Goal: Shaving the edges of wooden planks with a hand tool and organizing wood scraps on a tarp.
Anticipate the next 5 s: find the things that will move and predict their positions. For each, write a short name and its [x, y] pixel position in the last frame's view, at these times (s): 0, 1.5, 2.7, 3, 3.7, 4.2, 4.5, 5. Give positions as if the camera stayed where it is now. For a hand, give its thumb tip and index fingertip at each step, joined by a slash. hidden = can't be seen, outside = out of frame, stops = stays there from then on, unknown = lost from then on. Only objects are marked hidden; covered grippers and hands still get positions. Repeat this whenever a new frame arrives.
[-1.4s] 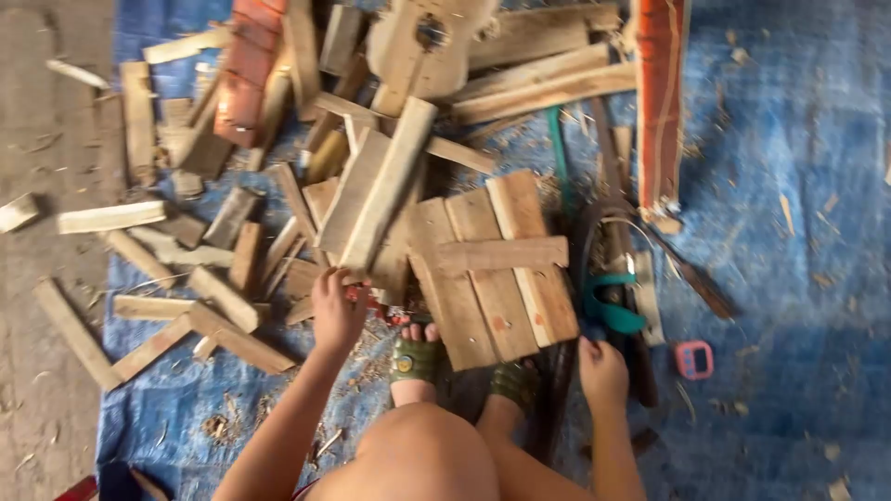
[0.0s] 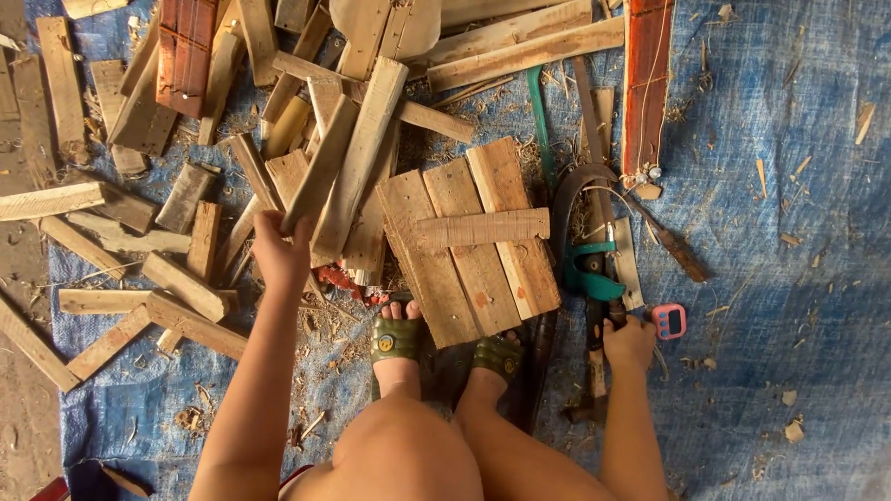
short flat wooden slat: [320, 164] [178, 226] stops
long pale thick plank: [359, 157] [359, 157] [302, 112] [296, 127] [267, 164] [267, 164] [267, 164] [288, 173]
wide long brown plank: [372, 216] [372, 216] [332, 161] [352, 173] [377, 176] [374, 197] stops
left hand: [307, 218]/[286, 218] [333, 310]/[288, 267] [252, 257]/[265, 260] [250, 253]/[272, 258] [303, 252]/[295, 247] [321, 269]/[335, 284] [300, 261]/[282, 255] [269, 265]/[225, 255]
right hand: [607, 320]/[629, 320] [513, 341]/[515, 337] [514, 330]/[512, 339] stops

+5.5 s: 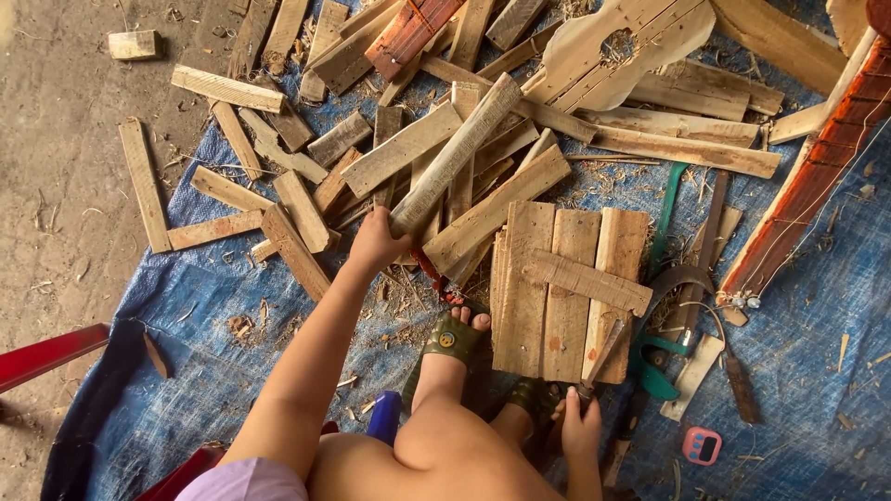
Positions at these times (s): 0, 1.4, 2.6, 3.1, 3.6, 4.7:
short flat wooden slat: [402, 149] [518, 203] [566, 319] [566, 319] [561, 312] [587, 310]
notched saw-marked slat: [588, 281] [588, 281] [599, 285] [593, 246] [587, 238] [587, 238]
dark-handled wide chisel: [589, 383] [589, 387] [633, 404] [624, 419] [621, 404] [621, 404]
narrow chisel with thick wooden handle: [732, 365] [732, 365] [732, 365] [732, 365] [732, 365] [707, 381]
left hand: [403, 243]/[396, 232] [465, 260]/[481, 250] [565, 294]/[593, 257] [555, 266]/[565, 233] [499, 302]/[498, 290] [490, 304]/[479, 299]
right hand: [574, 391]/[567, 399] [572, 397]/[566, 398] [614, 425]/[641, 426] [614, 429]/[637, 428] [638, 414]/[650, 412] [733, 398]/[727, 402]

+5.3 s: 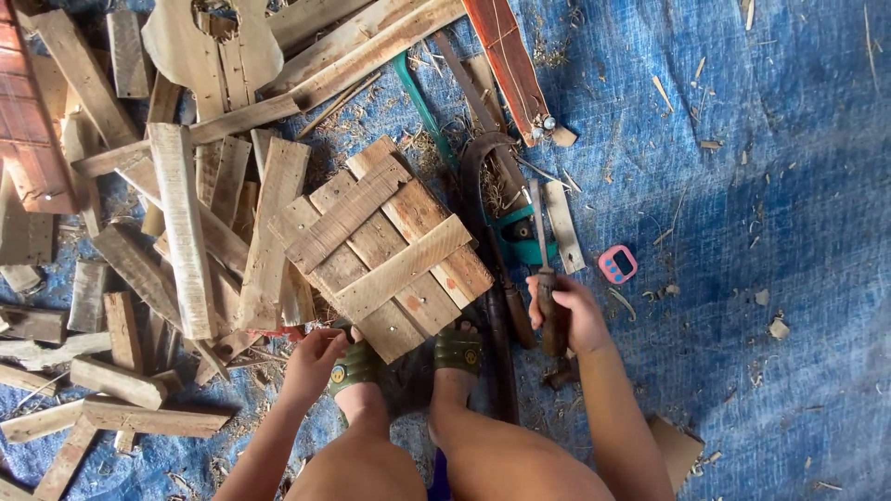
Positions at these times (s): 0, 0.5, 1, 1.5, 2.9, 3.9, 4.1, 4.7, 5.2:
short flat wooden slat: [402, 269] [402, 269] [408, 290] [395, 297] [397, 293] [407, 290] [412, 288] [426, 286] [426, 277]
narrow chisel with thick wooden handle: [547, 285] [551, 286] [503, 297] [467, 267] [465, 242] [490, 289] [494, 305] [486, 327] [484, 332]
left hand: [345, 337]/[342, 336] [346, 338]/[336, 330] [358, 289]/[380, 265] [355, 286]/[378, 244] [349, 280]/[370, 250] [361, 284]/[374, 248] [365, 285]/[377, 247] [378, 302]/[368, 255] [386, 310]/[359, 274]
right hand: [556, 294]/[531, 290] [543, 293]/[529, 305] [488, 317]/[485, 291] [445, 273]/[447, 258] [439, 249]/[445, 232] [467, 296]/[481, 282] [466, 306]/[483, 297] [465, 327]/[482, 321] [466, 340]/[482, 331]

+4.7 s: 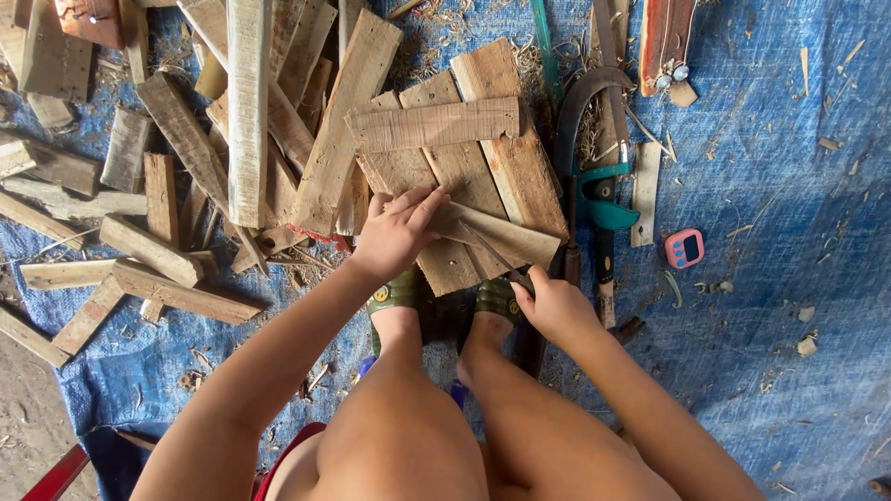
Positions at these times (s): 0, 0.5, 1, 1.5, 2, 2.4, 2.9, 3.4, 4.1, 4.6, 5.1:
short flat wooden slat: [487, 231] [490, 221] [494, 200] [489, 189] [472, 195] [469, 195] [469, 195] [473, 198] [459, 221] [450, 234] [445, 235]
narrow chisel with thick wooden handle: [523, 281] [519, 285] [515, 293] [512, 296] [542, 297] [608, 246] [614, 239] [574, 267] [548, 263] [560, 215] [538, 202]
left hand: [437, 237]/[441, 185] [444, 249]/[427, 204] [455, 255]/[433, 221] [464, 257]/[434, 228] [446, 260]/[407, 225] [359, 278]/[350, 277] [358, 232]/[360, 247] [425, 257]/[414, 256] [446, 208]/[443, 150] [447, 251]/[448, 166] [437, 255]/[444, 162]
right hand: [519, 284]/[535, 280] [515, 297]/[530, 290] [510, 299]/[526, 290] [508, 302]/[523, 296] [537, 290]/[528, 300] [602, 248]/[597, 248] [606, 239]/[600, 241] [561, 271]/[557, 266] [543, 265]/[546, 260] [544, 217]/[570, 214] [523, 205]/[546, 206]

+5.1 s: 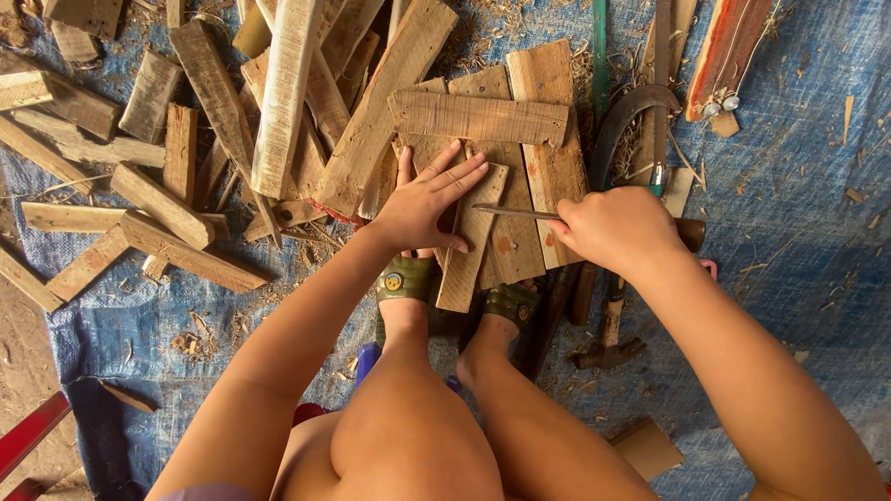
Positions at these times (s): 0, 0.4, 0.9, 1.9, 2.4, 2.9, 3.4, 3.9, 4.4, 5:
narrow chisel with thick wooden handle: [578, 220] [577, 202] [574, 194] [582, 211] [580, 226] [564, 247] [548, 264] [540, 273] [532, 280] [529, 277]
right hand: [562, 221]/[585, 225] [560, 201]/[580, 203] [561, 196]/[579, 196] [569, 215]/[590, 219] [564, 225]/[586, 238] [557, 245]/[572, 265] [540, 261]/[551, 289] [536, 264]/[538, 306] [531, 272]/[527, 307] [528, 271]/[525, 306]

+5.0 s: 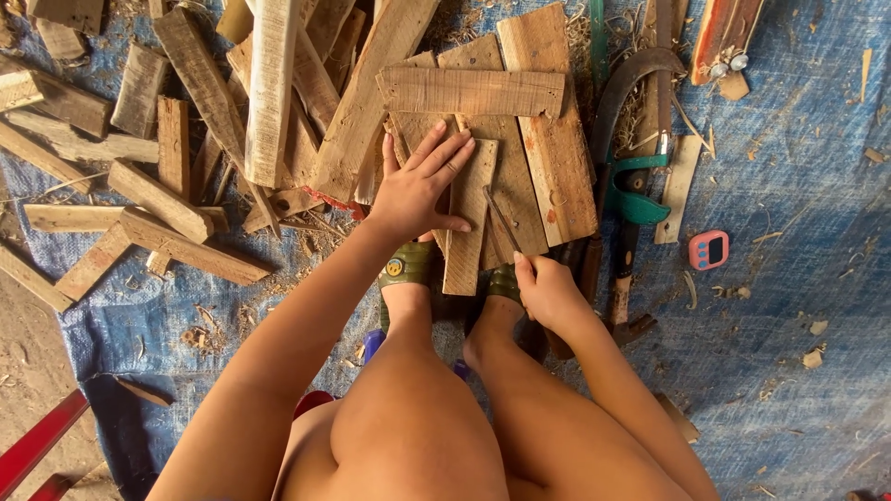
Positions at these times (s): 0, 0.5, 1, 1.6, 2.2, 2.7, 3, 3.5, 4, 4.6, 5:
short flat wooden slat: [469, 217] [473, 216] [506, 187] [509, 189] [515, 191] [515, 192] [515, 191] [510, 187] [510, 188] [515, 199] [511, 199]
narrow chisel with thick wooden handle: [525, 262] [531, 253] [530, 249] [517, 246] [514, 245] [509, 249] [512, 250] [530, 249] [547, 247] [590, 226] [592, 223]
left hand: [466, 235]/[473, 140] [475, 239]/[471, 140] [517, 217]/[467, 141] [509, 223]/[468, 139] [506, 217]/[468, 139] [519, 212]/[469, 139] [517, 214]/[469, 138] [503, 221]/[470, 136] [511, 217]/[472, 136] [514, 220]/[494, 129] [508, 222]/[498, 128]
right hand: [523, 256]/[522, 291] [528, 246]/[522, 282] [531, 241]/[520, 276] [519, 234]/[509, 270] [515, 236]/[508, 280] [508, 242]/[503, 285] [511, 245]/[507, 294] [525, 241]/[531, 286] [538, 242]/[557, 266] [577, 227]/[604, 237] [581, 220]/[607, 241]

